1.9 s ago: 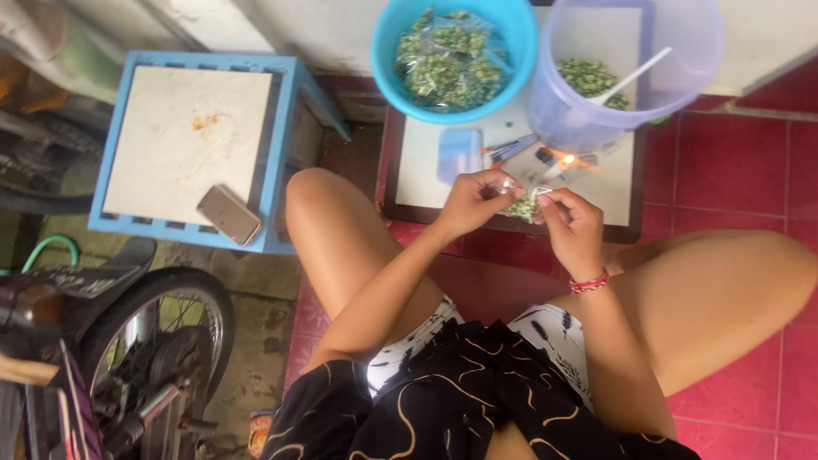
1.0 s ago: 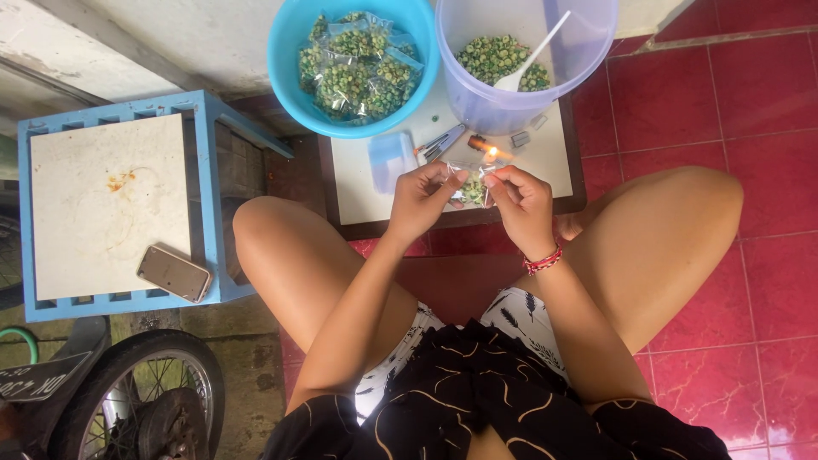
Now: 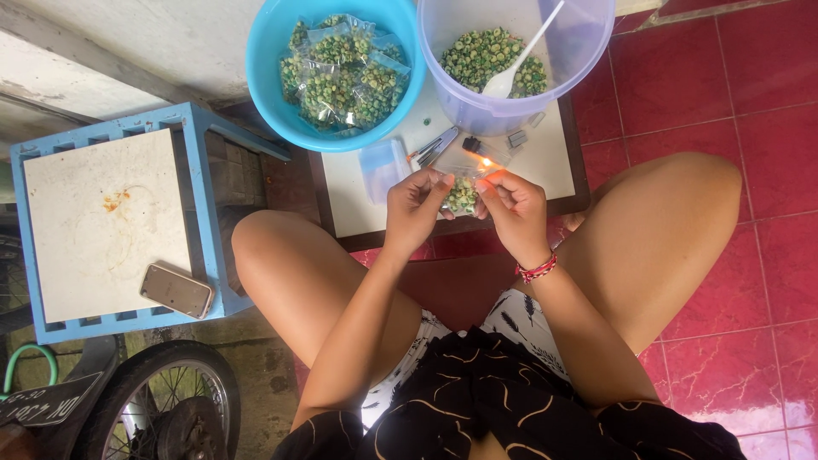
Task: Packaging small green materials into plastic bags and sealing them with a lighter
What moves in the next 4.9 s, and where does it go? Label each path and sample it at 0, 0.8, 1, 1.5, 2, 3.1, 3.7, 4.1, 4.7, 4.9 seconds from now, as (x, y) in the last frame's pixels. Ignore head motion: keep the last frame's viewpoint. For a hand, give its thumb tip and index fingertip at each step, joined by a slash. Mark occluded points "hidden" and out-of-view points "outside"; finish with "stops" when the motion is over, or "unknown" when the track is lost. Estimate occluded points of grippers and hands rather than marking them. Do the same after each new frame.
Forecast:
small clear plastic bag of green peas: (461, 194) (471, 193) (474, 194) (488, 197) (499, 196) (473, 194) (475, 193) (488, 194) (489, 196) (477, 194)
left hand: (450, 178)/(451, 192) (462, 177)/(461, 191) (466, 178)/(465, 192) (475, 182)/(478, 193) (481, 183)/(491, 190) (452, 179)/(462, 196) (454, 177)/(462, 199) (470, 181)/(475, 200) (469, 183)/(473, 201) (458, 182)/(463, 201)
right hand: (479, 182)/(476, 195) (492, 180)/(487, 193) (495, 181)/(491, 194) (511, 182)/(505, 194) (524, 183)/(519, 194) (495, 179)/(491, 190) (497, 180)/(492, 192) (511, 182)/(506, 193) (511, 183)/(506, 193) (499, 181)/(495, 191)

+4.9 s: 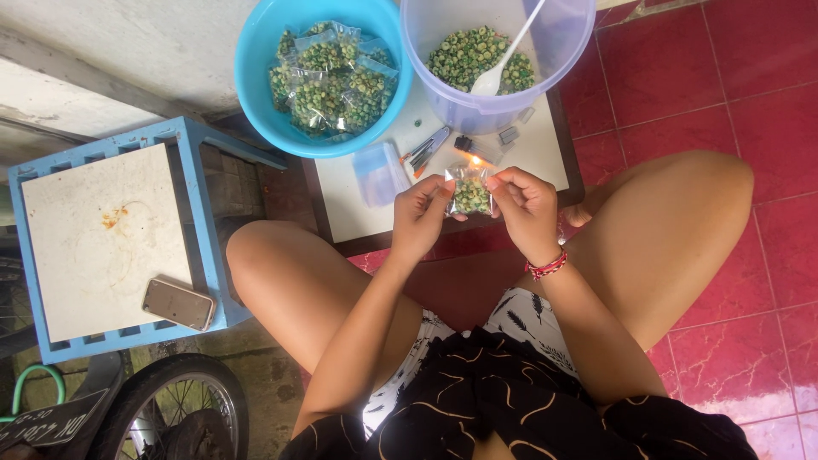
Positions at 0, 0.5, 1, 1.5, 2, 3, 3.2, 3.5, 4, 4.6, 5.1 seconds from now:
small clear plastic bag of green peas: (470, 194) (454, 195) (474, 195) (482, 195) (456, 198) (493, 208) (490, 209) (489, 211) stops
left hand: (451, 183)/(457, 202) (435, 185)/(441, 207) (454, 184)/(459, 204) (462, 181)/(464, 205) (440, 179)/(448, 201) (485, 207)/(483, 204) (485, 210)/(478, 204) (485, 212)/(481, 203) (485, 214)/(484, 205) stops
right hand: (491, 180)/(488, 190) (474, 182)/(470, 196) (495, 180)/(491, 194) (503, 180)/(499, 194) (476, 183)/(475, 196) (494, 202)/(495, 188) (493, 201)/(494, 192) (495, 202)/(500, 179) (494, 212)/(506, 178) (499, 203)/(512, 173) (494, 205)/(506, 179)

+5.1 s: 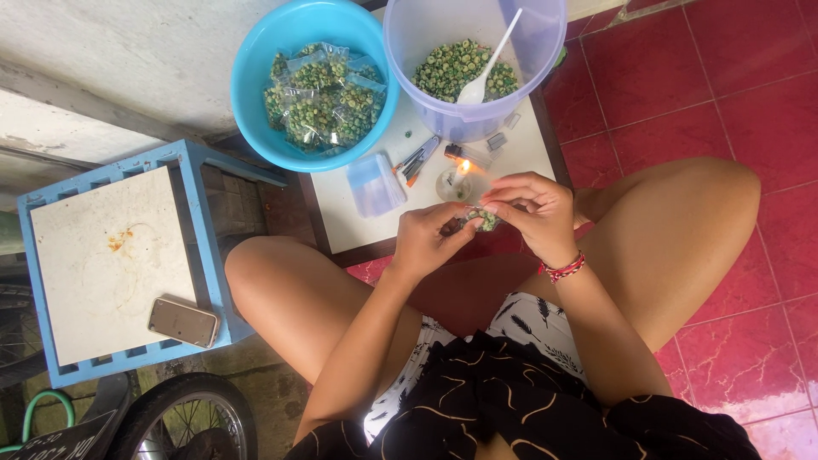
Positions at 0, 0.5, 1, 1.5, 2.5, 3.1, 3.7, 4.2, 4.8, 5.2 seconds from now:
small clear plastic bag of green peas: (481, 218) (481, 218) (479, 216) (478, 217) (482, 229) (459, 220) (303, 117) (319, 123) hidden hidden
left hand: (476, 220)/(474, 213) (475, 222)/(471, 215) (473, 219)/(472, 212) (471, 219)/(469, 210) (481, 229)/(473, 226) (457, 220)/(453, 214) (303, 115)/(297, 121) (320, 126)/(306, 116) (381, 211)/(366, 180) (383, 221)/(377, 182)
right hand: (482, 208)/(492, 182) (487, 205)/(497, 178) (486, 204)/(492, 191) (491, 201)/(498, 192) (475, 215)/(478, 213) (476, 210)/(478, 210) (453, 238)/(445, 236) (447, 246)/(453, 252) (439, 254)/(439, 252) (433, 262)/(434, 261)

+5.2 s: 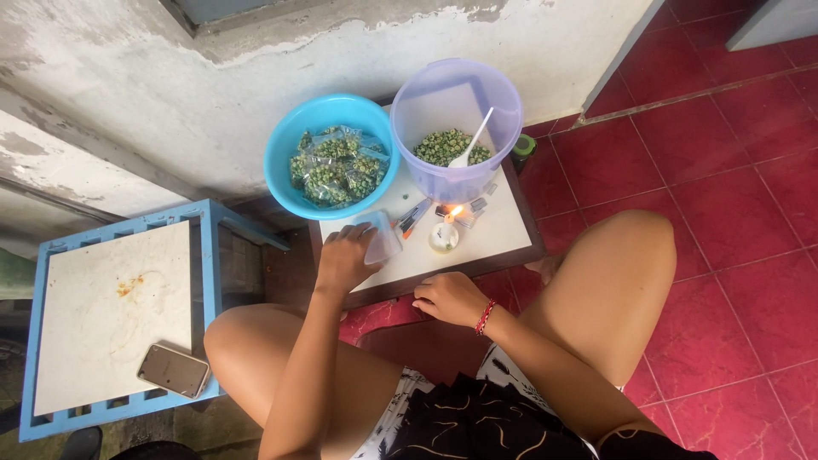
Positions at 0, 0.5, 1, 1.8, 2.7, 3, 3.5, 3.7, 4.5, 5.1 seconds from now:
small clear plastic bag: hidden (373, 246) (373, 246) (366, 253) (405, 274) (422, 293) (426, 308) (430, 318) (451, 338) (445, 310)
left hand: (377, 267)/(374, 231) (377, 260)/(373, 250) (372, 255)/(370, 255) (369, 251)/(365, 258) (407, 272)/(400, 285) (434, 297)/(430, 298) (454, 322)/(440, 338) (459, 335)/(439, 354) (475, 350)/(456, 329) (440, 308)/(432, 290)
right hand: (420, 302)/(421, 302) (420, 304)/(423, 303) (419, 305)/(425, 305) (412, 283)/(400, 261) (426, 278)/(401, 268) (427, 289)/(410, 298) (446, 312)/(443, 323) (447, 324)/(443, 340) (444, 335)/(449, 338) (446, 313)/(442, 294)

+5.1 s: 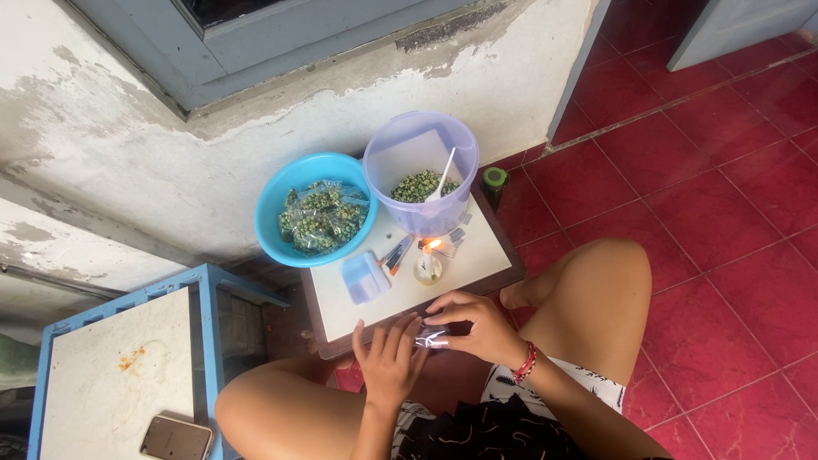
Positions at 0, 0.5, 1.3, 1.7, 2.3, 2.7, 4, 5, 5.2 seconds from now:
small clear plastic bag: (431, 337) (425, 325) (425, 325) (425, 328) (419, 346) (413, 344) (367, 246) stops
white plastic spoon: (440, 187) (440, 187) (440, 187) (440, 187) (440, 187) (440, 187) (427, 200) (415, 162) (416, 157)
left hand: (426, 336)/(417, 320) (418, 331)/(391, 314) (407, 343)/(403, 345) (409, 347)/(404, 349) (418, 351)/(409, 329) (409, 340)/(403, 331) (379, 250)/(369, 241) (383, 248)/(376, 242) (383, 249)/(376, 242)
right hand: (433, 341)/(426, 322) (438, 331)/(431, 316) (445, 328)/(436, 312) (448, 330)/(439, 316) (425, 353)/(416, 339) (430, 356)/(421, 348) (435, 193)/(438, 195) (436, 151)/(440, 161) (437, 147)/(442, 159)

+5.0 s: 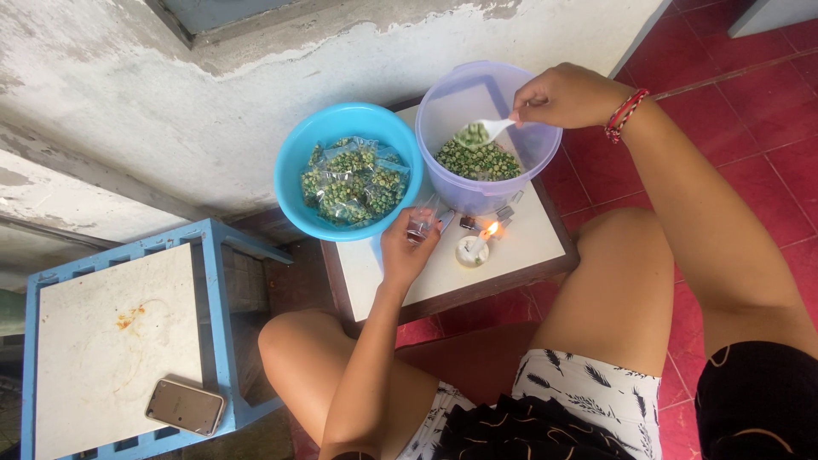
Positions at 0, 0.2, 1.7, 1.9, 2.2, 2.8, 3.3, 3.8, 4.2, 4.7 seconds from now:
white plastic spoon: (493, 128) (495, 122) (468, 174) (462, 183) (454, 191) (446, 191) (472, 112) (482, 164) (470, 174) (483, 135)
right hand: (519, 115)/(520, 128) (521, 110)/(523, 126) (487, 158)/(497, 169) (482, 168)/(490, 173) (472, 172)/(484, 173) (462, 176)/(464, 169) (499, 102)/(507, 103) (506, 146)/(501, 160) (478, 166)/(481, 175) (509, 124)/(513, 133)

